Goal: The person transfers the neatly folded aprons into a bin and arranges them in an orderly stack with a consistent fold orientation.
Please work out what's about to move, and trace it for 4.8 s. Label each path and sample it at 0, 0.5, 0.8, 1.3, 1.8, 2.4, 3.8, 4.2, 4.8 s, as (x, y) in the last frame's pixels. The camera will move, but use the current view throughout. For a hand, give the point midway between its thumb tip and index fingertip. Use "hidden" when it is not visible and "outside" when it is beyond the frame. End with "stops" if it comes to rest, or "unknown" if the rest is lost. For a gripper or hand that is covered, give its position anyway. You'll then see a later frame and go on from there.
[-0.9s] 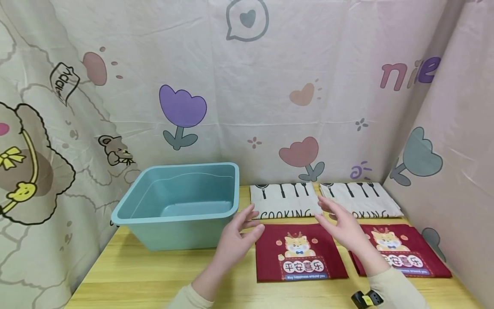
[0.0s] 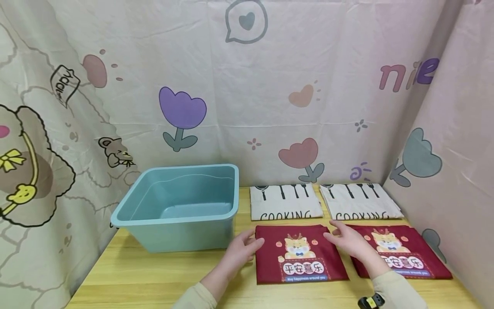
red cartoon-print apron: (299, 253) (299, 253) (299, 253) (299, 253) (300, 253) (298, 252) (310, 229) (308, 220) (283, 204)
left hand: (254, 236) (252, 240) (252, 242) (251, 243) (251, 244) (252, 245) (257, 220) (254, 210) (228, 195)
right hand: (325, 230) (325, 234) (325, 235) (326, 237) (327, 237) (327, 237) (344, 214) (345, 202) (323, 186)

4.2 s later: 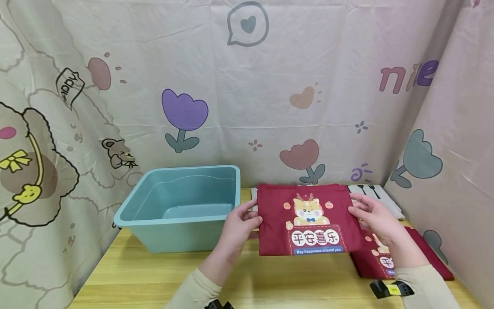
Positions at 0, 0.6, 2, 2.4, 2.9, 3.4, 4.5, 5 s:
red cartoon-print apron: (309, 220) (284, 204) (220, 189) (211, 188) (201, 185) (192, 186) (206, 208) (206, 208)
left hand: (255, 210) (229, 195) (166, 181) (158, 180) (147, 179) (140, 182) (138, 189) (148, 188)
right hand: (345, 203) (323, 186) (259, 175) (250, 174) (236, 172) (226, 173) (226, 169) (231, 177)

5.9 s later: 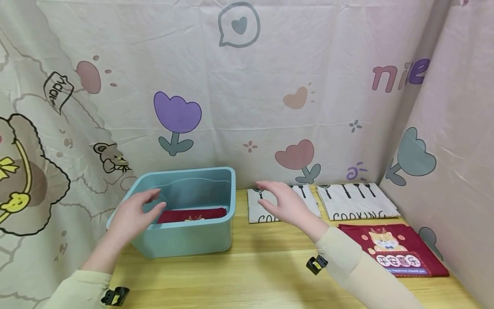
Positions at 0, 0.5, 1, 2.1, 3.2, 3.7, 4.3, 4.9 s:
red cartoon-print apron: (391, 249) (391, 249) (391, 249) (391, 249) (387, 249) (366, 249) (339, 249) (320, 250)
left hand: (155, 199) (166, 206) (183, 211) (227, 217) (265, 223) (271, 230) (268, 232) (261, 235)
right hand: (253, 193) (272, 204) (293, 209) (340, 227) (347, 248) (327, 248) (301, 247) (284, 249)

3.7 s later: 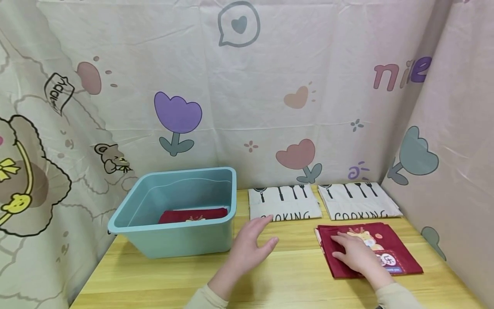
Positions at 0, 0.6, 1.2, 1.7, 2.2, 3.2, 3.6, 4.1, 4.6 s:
red cartoon-print apron: (367, 249) (340, 249) (322, 250) stops
left hand: (272, 230) (269, 233) (262, 235) (266, 237) (270, 238) (273, 239) (273, 238) (272, 238) (275, 241)
right hand: (329, 248) (303, 247) (285, 249) (290, 245) (321, 234) (350, 236) stops

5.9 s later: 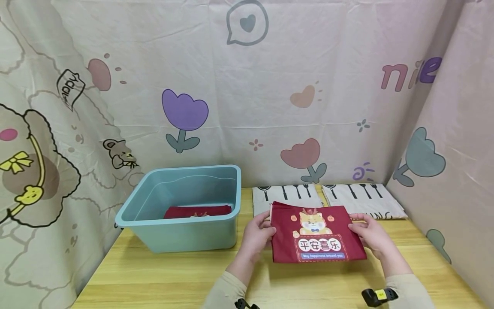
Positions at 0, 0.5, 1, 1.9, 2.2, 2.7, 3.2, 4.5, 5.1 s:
red cartoon-print apron: (316, 233) (311, 221) (310, 214) (288, 200) (278, 195) (258, 189) (240, 187) (204, 183) (193, 186)
left hand: (269, 222) (262, 208) (259, 202) (236, 188) (225, 182) (205, 176) (188, 174) (155, 172) (145, 175)
right hand: (348, 223) (344, 209) (344, 200) (325, 185) (317, 180) (298, 175) (279, 173) (241, 169) (229, 171)

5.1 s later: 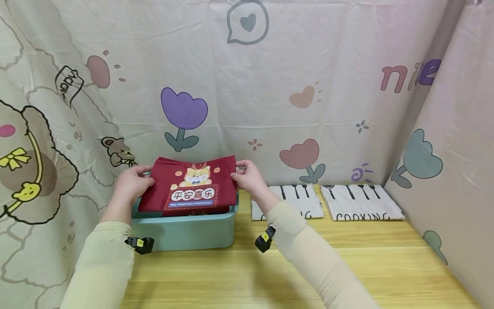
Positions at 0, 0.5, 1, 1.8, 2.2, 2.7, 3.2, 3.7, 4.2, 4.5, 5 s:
red cartoon-print apron: (191, 185) (186, 187) (184, 186) (206, 212) stops
white cooking-print apron: (289, 200) (289, 200) (289, 200) (289, 200) (289, 200) (289, 200) (289, 200) (289, 200) (287, 202) (286, 204) (288, 211)
left hand: (144, 174) (139, 177) (137, 177) (146, 182) (155, 187) (162, 191) (172, 199) (184, 204) (197, 204) (207, 202) (230, 208)
right hand: (227, 170) (221, 172) (219, 172) (248, 178) (260, 184) (270, 195) (278, 203) (285, 209) (287, 214) (286, 215) (288, 224)

